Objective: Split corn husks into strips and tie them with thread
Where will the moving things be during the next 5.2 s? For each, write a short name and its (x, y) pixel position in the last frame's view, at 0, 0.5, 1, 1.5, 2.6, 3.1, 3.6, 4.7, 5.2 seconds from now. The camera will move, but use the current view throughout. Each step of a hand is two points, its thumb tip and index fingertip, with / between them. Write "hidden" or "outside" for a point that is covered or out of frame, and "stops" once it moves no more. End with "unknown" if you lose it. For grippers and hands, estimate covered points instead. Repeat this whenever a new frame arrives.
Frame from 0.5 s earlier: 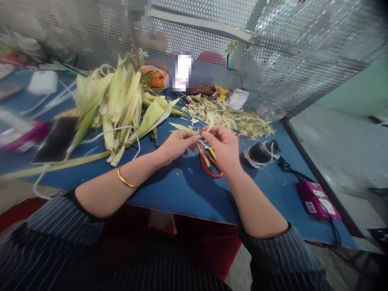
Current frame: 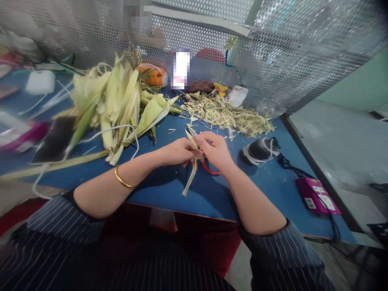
knotted corn husk strips: (195, 148) (193, 142) (186, 132) (187, 133) (198, 134) (191, 130) (195, 133) (192, 129) (193, 130)
left hand: (204, 154)/(200, 164) (197, 138)/(192, 148) (189, 125)/(195, 129) (189, 124)/(196, 129) (197, 138)/(199, 138) (195, 130)/(191, 130) (197, 140)/(198, 139) (195, 130)/(194, 129) (195, 130)/(194, 128)
right hand: (192, 136)/(195, 146) (198, 139)/(197, 143) (191, 143)/(189, 145) (182, 153)/(177, 152) (200, 133)/(203, 138) (196, 140)/(192, 137) (200, 136)/(199, 139) (202, 135)/(200, 139) (202, 129)/(202, 136)

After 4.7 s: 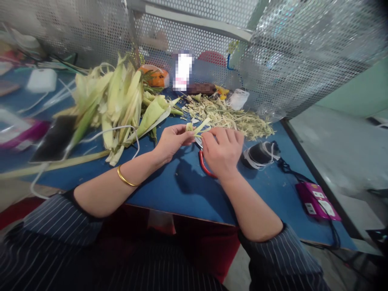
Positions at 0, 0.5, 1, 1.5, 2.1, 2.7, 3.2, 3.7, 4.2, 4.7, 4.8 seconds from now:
knotted corn husk strips: (193, 131) (194, 132) (196, 136) (199, 136) (195, 135) (196, 135) (199, 142) (198, 141) (196, 137) stops
left hand: (196, 132)/(195, 131) (196, 132)/(195, 130) (199, 136)/(198, 136) (201, 143)/(200, 139) (198, 138)/(198, 137) (197, 139)/(198, 137) (196, 144)/(199, 146) (199, 144)/(199, 145) (198, 137)/(198, 136) (198, 137)/(196, 135) (197, 137)/(194, 134)
right hand: (203, 137)/(201, 141) (204, 131)/(203, 138) (202, 137)/(204, 140) (203, 135)/(207, 141) (204, 137)/(206, 134) (201, 137)/(201, 142) (201, 138)/(201, 136) (214, 128)/(212, 131) (205, 132)/(208, 132) (206, 129)/(210, 124) (204, 130)/(207, 126)

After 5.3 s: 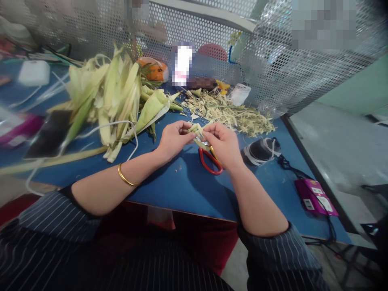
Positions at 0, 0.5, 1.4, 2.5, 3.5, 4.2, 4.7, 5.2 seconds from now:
knotted corn husk strips: (196, 130) (197, 133) (201, 146) (200, 140) (188, 127) (197, 132) (199, 141) (202, 144)
left hand: (198, 135)/(194, 132) (198, 136)/(193, 133) (198, 150)/(200, 153) (204, 142)/(202, 147) (194, 122)/(192, 129) (205, 134)/(201, 136) (206, 140)/(202, 143) (209, 147)/(205, 151)
right hand: (203, 134)/(203, 136) (202, 136)/(203, 140) (202, 134)/(203, 138) (206, 126)/(208, 131) (189, 144)/(194, 156) (203, 129)/(205, 133) (203, 127)/(203, 135) (210, 127)/(212, 132)

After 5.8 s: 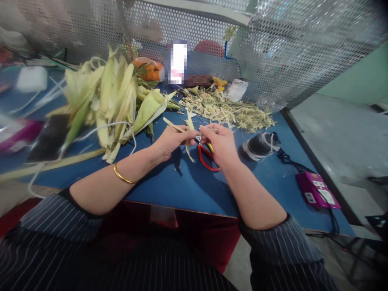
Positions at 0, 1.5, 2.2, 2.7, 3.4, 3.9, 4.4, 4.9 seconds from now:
knotted corn husk strips: (192, 133) (198, 144) (194, 139) (200, 140) (188, 119) (190, 125) (191, 130) (191, 130)
left hand: (200, 132)/(196, 137) (203, 148)/(201, 157) (199, 135)/(202, 140) (202, 138)/(201, 145) (193, 124)/(194, 125) (194, 127)/(194, 125) (199, 130)/(194, 132) (197, 131)/(193, 131)
right hand: (198, 125)/(203, 131) (194, 134)/(198, 140) (207, 120)/(208, 123) (198, 127)/(205, 136) (192, 130)/(192, 138) (188, 137)/(188, 147) (196, 126)/(198, 130) (207, 121)/(209, 123)

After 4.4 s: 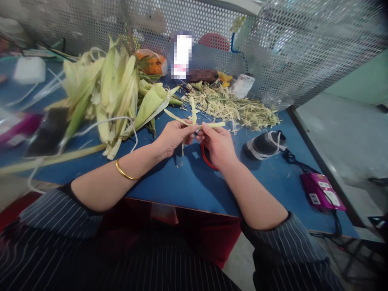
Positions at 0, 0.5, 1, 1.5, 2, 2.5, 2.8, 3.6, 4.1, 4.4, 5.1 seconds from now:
knotted corn husk strips: (195, 126) (195, 126) (201, 138) (195, 122) (193, 124) (192, 120) (196, 126) (193, 120) (196, 137) (198, 142) (201, 144)
left hand: (203, 127)/(198, 129) (201, 127)/(197, 127) (204, 141)/(202, 145) (195, 122)/(194, 121) (194, 123)/(194, 125) (192, 119)/(194, 123) (199, 123)/(201, 127) (198, 125)/(196, 119) (197, 143)/(203, 143) (199, 146)/(203, 154) (204, 149)/(207, 153)
right hand: (201, 122)/(202, 127) (212, 118)/(214, 119) (202, 125)/(201, 133) (216, 115)/(212, 119) (197, 133)/(196, 140) (200, 129)/(194, 132) (206, 122)/(206, 126) (191, 131)/(196, 144) (199, 128)/(199, 126) (196, 133)/(196, 136) (202, 127)/(201, 130)

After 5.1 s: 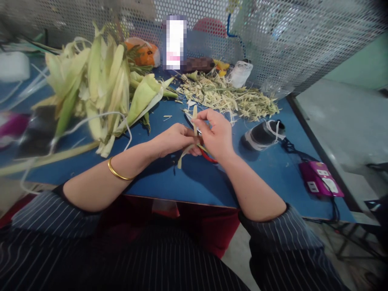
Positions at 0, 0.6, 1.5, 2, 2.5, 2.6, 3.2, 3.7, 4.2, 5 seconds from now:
knotted corn husk strips: (197, 137) (190, 116) (190, 117) (190, 118) (193, 135) (193, 136) (187, 117) (187, 117) (192, 120) (183, 113)
left hand: (200, 142)/(203, 146) (194, 116)/(197, 114) (192, 119)/(192, 115) (195, 117)/(192, 122) (193, 137)/(187, 145) (194, 136)/(187, 146) (190, 116)/(187, 124) (190, 114)/(188, 120) (195, 121)/(198, 120) (187, 115)/(185, 115)
right hand: (197, 119)/(196, 123) (202, 113)/(204, 116) (195, 125)/(201, 136) (196, 119)/(200, 124) (198, 118)/(200, 123) (198, 119)/(197, 123) (195, 126)/(192, 131) (191, 128)/(189, 132) (196, 121)/(195, 126) (193, 127)/(183, 125)

